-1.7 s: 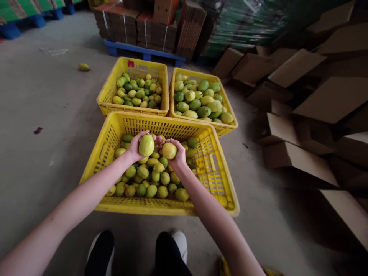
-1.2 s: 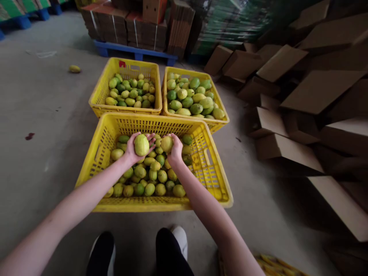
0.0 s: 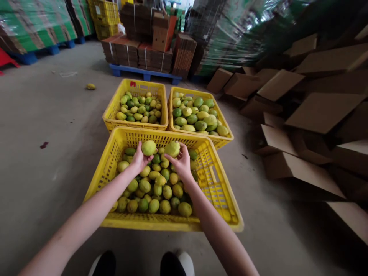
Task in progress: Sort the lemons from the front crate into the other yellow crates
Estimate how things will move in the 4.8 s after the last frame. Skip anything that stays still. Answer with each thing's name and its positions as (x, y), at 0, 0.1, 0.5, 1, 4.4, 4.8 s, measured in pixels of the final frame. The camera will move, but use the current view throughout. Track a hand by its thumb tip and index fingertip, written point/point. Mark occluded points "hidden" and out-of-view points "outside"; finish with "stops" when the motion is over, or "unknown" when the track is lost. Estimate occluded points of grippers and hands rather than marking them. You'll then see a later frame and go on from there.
large yellow-green lemon: (173, 150) (168, 151) (172, 148) (171, 149) (193, 119) (193, 119)
yellow lemon: (149, 147) (148, 147) (152, 141) (156, 148) hidden hidden
left hand: (143, 142)/(152, 145) (142, 139)/(151, 143) (157, 150)/(148, 135) (158, 154)/(154, 143) unknown
right hand: (164, 154)/(173, 145) (160, 158)/(170, 147) (165, 154)/(173, 143) (167, 156)/(172, 141) (180, 154)/(168, 149) unknown

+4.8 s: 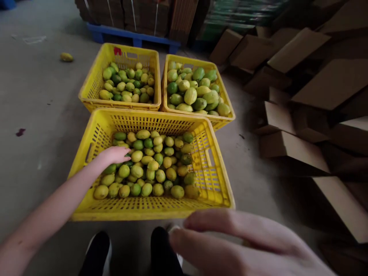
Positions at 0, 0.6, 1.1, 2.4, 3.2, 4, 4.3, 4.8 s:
large green lemon: (120, 136) (120, 136) hidden (131, 128) (141, 131) (137, 131) (133, 132) (128, 140)
oval yellow lemon: hidden hidden hidden hidden (149, 147) (165, 130) (163, 133) hidden
left hand: (129, 158)/(129, 153) (132, 155)/(135, 150) (142, 148)/(142, 141) (126, 121)/(139, 122) (138, 123)/(143, 124) (131, 139)/(136, 120) (127, 128)/(139, 121) (129, 125)/(134, 132)

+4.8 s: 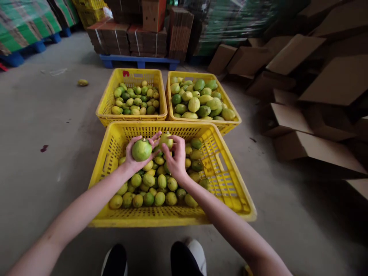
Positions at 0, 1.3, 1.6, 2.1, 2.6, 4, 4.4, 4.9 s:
large green lemon: (141, 150) (168, 141) (165, 145) (163, 147) (168, 147) (171, 140) (173, 135) (184, 148)
oval yellow lemon: hidden (153, 140) (151, 145) (150, 145) (149, 147) (155, 138) (154, 134) (155, 167)
left hand: (143, 136)/(148, 142) (153, 137)/(155, 132) (149, 137)/(157, 141) (156, 141)/(156, 140) (147, 140)/(156, 140) (158, 146)/(154, 130) (146, 138)/(151, 131) (162, 165)/(160, 165)

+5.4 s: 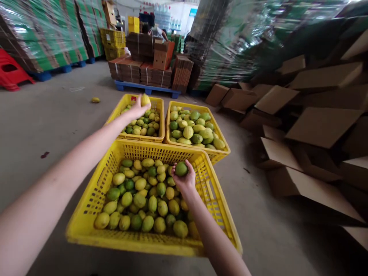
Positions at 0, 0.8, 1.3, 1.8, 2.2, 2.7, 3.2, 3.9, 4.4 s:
large green lemon: (181, 169) (184, 162) (209, 144) stops
long yellow-green lemon: hidden (147, 162) (147, 162) (147, 162) (146, 164) (145, 166) (137, 168) (144, 159) (155, 169)
small yellow lemon: hidden hidden hidden hidden hidden hidden (168, 188) (163, 168) (169, 167)
left hand: (147, 107)/(144, 103) (138, 149)/(141, 141) (143, 153)/(142, 140) (142, 155)/(141, 140) (143, 168)/(149, 158) (144, 174)/(146, 164) (143, 161)/(138, 168) (142, 153)/(145, 156) (157, 174)/(157, 165)
right hand: (183, 160)/(181, 162) (181, 163)/(185, 156) (199, 156)/(202, 149) (158, 184)/(157, 164) (159, 190)/(155, 178) (160, 193)/(158, 179) (163, 194)/(170, 184) (157, 172)/(166, 165) (162, 168)/(167, 165)

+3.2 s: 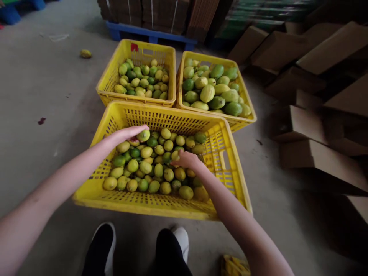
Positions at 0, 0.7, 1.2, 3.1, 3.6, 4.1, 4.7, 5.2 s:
long yellow-green lemon: (143, 135) (151, 125) (165, 136) (165, 144) (176, 138) (177, 138) (175, 139) (179, 147)
small yellow lemon: (176, 156) (175, 135) (184, 133) hidden (155, 124) (163, 134) (161, 133) (147, 136)
left hand: (150, 127)/(145, 135) (149, 118)/(153, 120) (168, 142)/(167, 132) (169, 131)/(174, 137) (162, 128)/(154, 119) (167, 141)/(169, 131) (160, 125)/(168, 124) (156, 121)/(153, 133)
right hand: (171, 161)/(178, 152) (168, 140)/(178, 131) (174, 134)/(180, 131) (158, 147)/(160, 142) (169, 143)/(172, 130) (170, 145)/(178, 132) (177, 133)/(177, 133) (181, 131)/(174, 142)

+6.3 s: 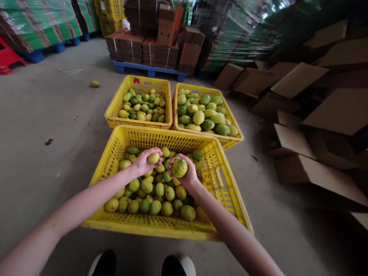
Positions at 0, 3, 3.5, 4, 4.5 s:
long yellow-green lemon: (179, 168) hidden (208, 112) stops
left hand: (160, 151)/(158, 152) (141, 179)/(143, 177) (139, 175)/(141, 172) (142, 177)/(141, 173) (143, 178)/(144, 171)

